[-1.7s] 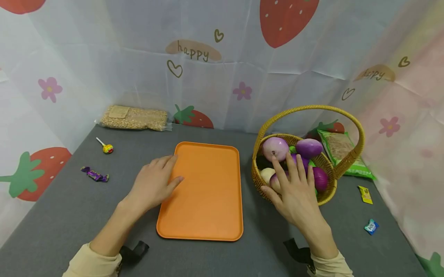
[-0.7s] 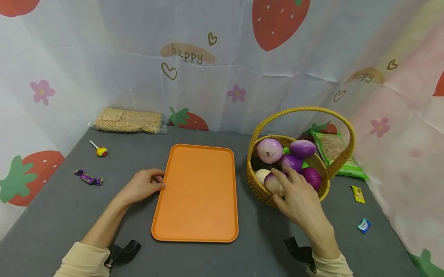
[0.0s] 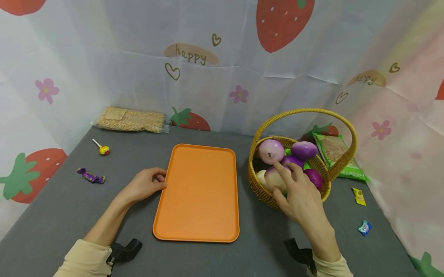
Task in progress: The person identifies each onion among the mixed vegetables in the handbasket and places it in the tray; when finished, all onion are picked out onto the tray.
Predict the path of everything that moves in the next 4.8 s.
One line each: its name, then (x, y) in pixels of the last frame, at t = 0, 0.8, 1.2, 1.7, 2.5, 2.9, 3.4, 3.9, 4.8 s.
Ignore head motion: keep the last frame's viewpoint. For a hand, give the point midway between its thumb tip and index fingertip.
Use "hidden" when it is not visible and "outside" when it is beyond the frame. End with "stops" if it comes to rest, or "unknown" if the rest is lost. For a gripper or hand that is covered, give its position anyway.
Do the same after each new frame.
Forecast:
white onion with purple tinge: (276, 178) (248, 186) (236, 199) (228, 209) (225, 205) (223, 194) (220, 184) stops
right hand: (267, 173) (238, 188) (228, 197) (224, 204) (224, 202) (223, 191) (221, 182) (224, 179) (297, 159)

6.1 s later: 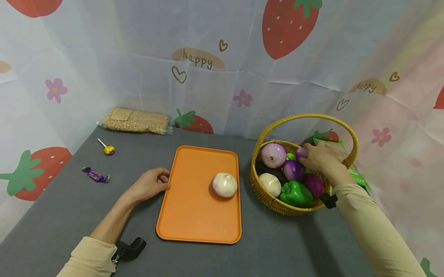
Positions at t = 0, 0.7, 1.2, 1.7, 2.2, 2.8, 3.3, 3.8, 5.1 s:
purple onion: (305, 154) (307, 155) (297, 164) (265, 189) (233, 213) (228, 209) (228, 204) (226, 196) (224, 187)
right hand: (294, 151) (294, 152) (285, 159) (252, 186) (225, 209) (225, 206) (226, 200) (225, 193) (221, 186)

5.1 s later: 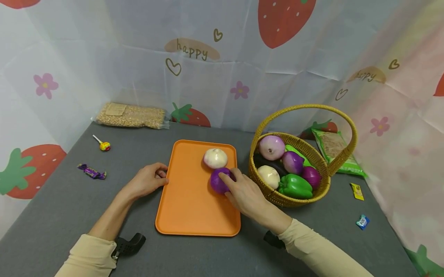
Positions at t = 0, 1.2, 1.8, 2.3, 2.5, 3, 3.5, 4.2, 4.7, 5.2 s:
light purple onion: (271, 147) (271, 147) (268, 148) (271, 154) (272, 155) (277, 154) (258, 180) (232, 206) (227, 206) (225, 201)
right hand: (220, 181) (266, 145) (261, 141) (263, 150) (264, 150) (270, 151) (249, 175) (225, 204) (222, 207) (223, 201)

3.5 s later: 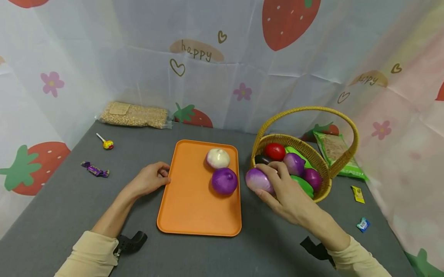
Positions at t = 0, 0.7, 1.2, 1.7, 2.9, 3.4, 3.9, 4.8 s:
light purple onion: (259, 181) (234, 206) (228, 207) (227, 201) (226, 185) (226, 183) stops
right hand: (251, 176) (227, 204) (223, 207) (225, 201) (226, 186) (227, 183) (228, 179) (239, 171)

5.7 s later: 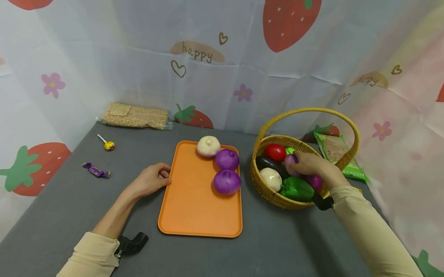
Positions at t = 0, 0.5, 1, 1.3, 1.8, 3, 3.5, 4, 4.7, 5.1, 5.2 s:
dark purple onion: (293, 164) (293, 160) (280, 162) (257, 180) (233, 208) (229, 209) (229, 198) (226, 189) (225, 191) stops
right hand: (284, 156) (283, 154) (272, 161) (248, 179) (228, 207) (225, 210) (225, 198) (224, 192) (225, 189) (264, 162) (277, 159)

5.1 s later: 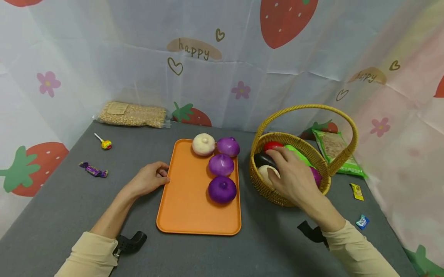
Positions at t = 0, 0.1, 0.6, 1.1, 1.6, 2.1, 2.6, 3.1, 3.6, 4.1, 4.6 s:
magenta onion: (314, 176) (313, 176) (309, 173) (308, 173) (306, 172) (303, 160) (264, 175) (245, 199) (231, 200) (226, 197) (223, 194)
right hand: (262, 160) (275, 156) (299, 165) (297, 171) (293, 168) (292, 156) (257, 177) (240, 200) (228, 203) (224, 199) (224, 194)

